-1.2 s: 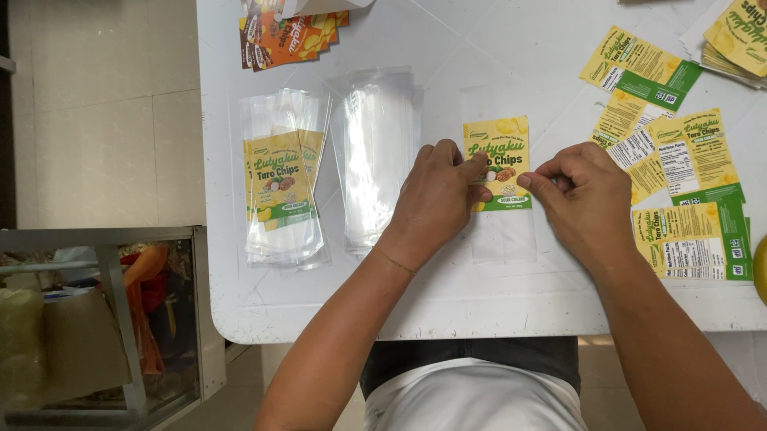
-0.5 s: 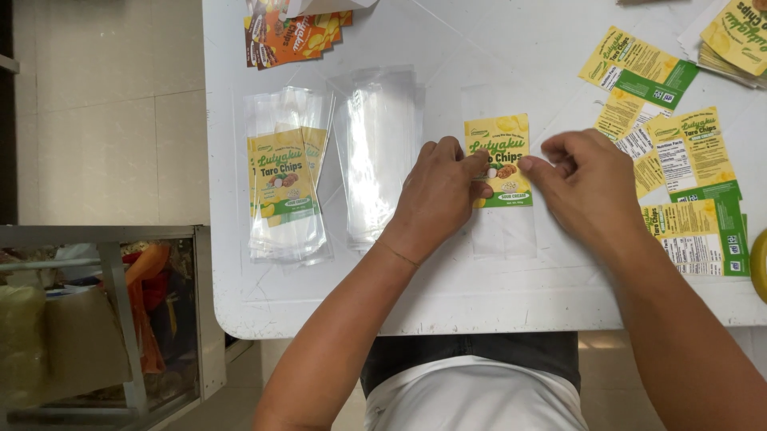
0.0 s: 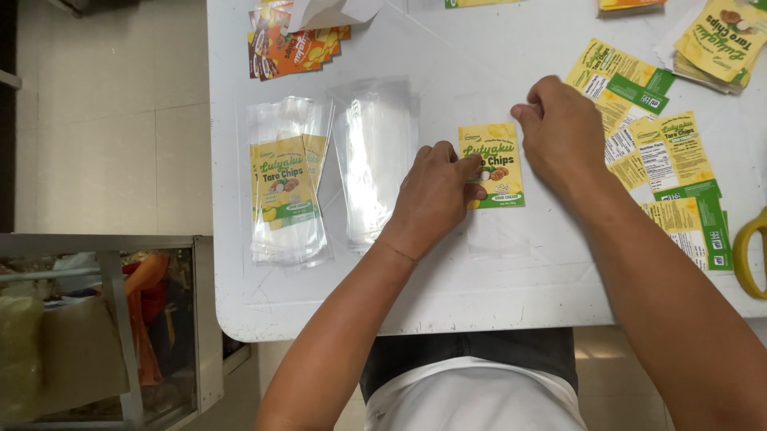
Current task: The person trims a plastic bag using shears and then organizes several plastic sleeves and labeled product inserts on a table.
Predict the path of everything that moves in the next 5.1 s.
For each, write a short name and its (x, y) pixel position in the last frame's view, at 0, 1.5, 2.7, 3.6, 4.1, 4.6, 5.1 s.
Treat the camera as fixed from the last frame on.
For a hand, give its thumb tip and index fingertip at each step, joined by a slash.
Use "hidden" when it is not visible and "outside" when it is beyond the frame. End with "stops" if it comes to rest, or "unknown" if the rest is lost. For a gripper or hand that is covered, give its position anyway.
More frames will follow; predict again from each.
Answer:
yellow taro chips sticker label: (491, 165) (494, 170) (484, 224) (287, 176) stops
clear plastic sleeve: (494, 175) (494, 175) (483, 223) (289, 186) stops
clear plastic sleeve: hidden hidden hidden (381, 173) (384, 179) (500, 191) (498, 181)
left hand: (480, 186)/(479, 161) (417, 262)/(417, 249) (414, 284)/(426, 257) (388, 257)/(386, 227) (366, 250)/(379, 255) (510, 261)/(509, 255) (521, 268)/(514, 260)
right hand: (516, 109)/(530, 103) (478, 216)/(479, 196) (580, 255)/(582, 238) (565, 260)/(567, 242) (563, 265)/(565, 246) (681, 179)/(693, 153) (707, 88)/(717, 66)

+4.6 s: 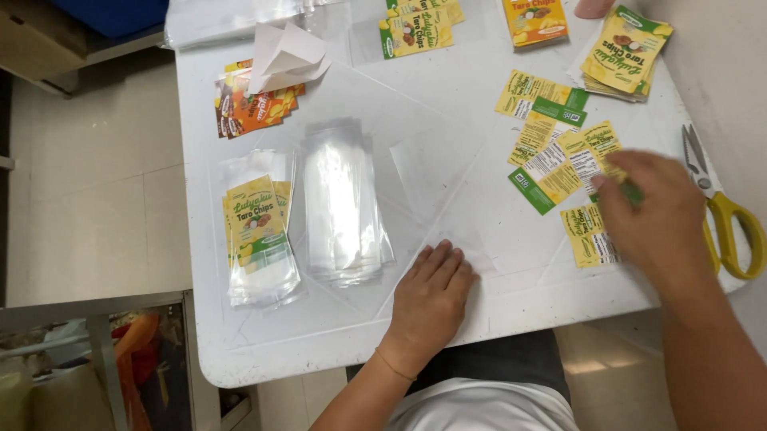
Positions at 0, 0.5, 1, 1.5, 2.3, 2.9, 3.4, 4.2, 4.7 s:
yellow taro chips sticker label: (627, 49) (625, 49) (624, 46) (480, 216) (454, 284) (441, 291) (429, 288) (433, 281) (435, 279)
left hand: (466, 273)/(464, 267) (475, 278)/(469, 271) (473, 279)/(467, 262) (473, 277)/(469, 264) (434, 278)/(412, 255) (441, 283)/(450, 288) (464, 279)/(436, 282) (471, 282)/(439, 280) (470, 275)/(439, 280)
right hand: (602, 179)/(609, 156) (618, 99)/(622, 79) (633, 94)/(630, 89) (510, 237)/(501, 227) (491, 277)/(491, 243) (469, 283)/(469, 265) (485, 289)/(486, 262) (490, 286)/(499, 263) (490, 285)/(499, 262)

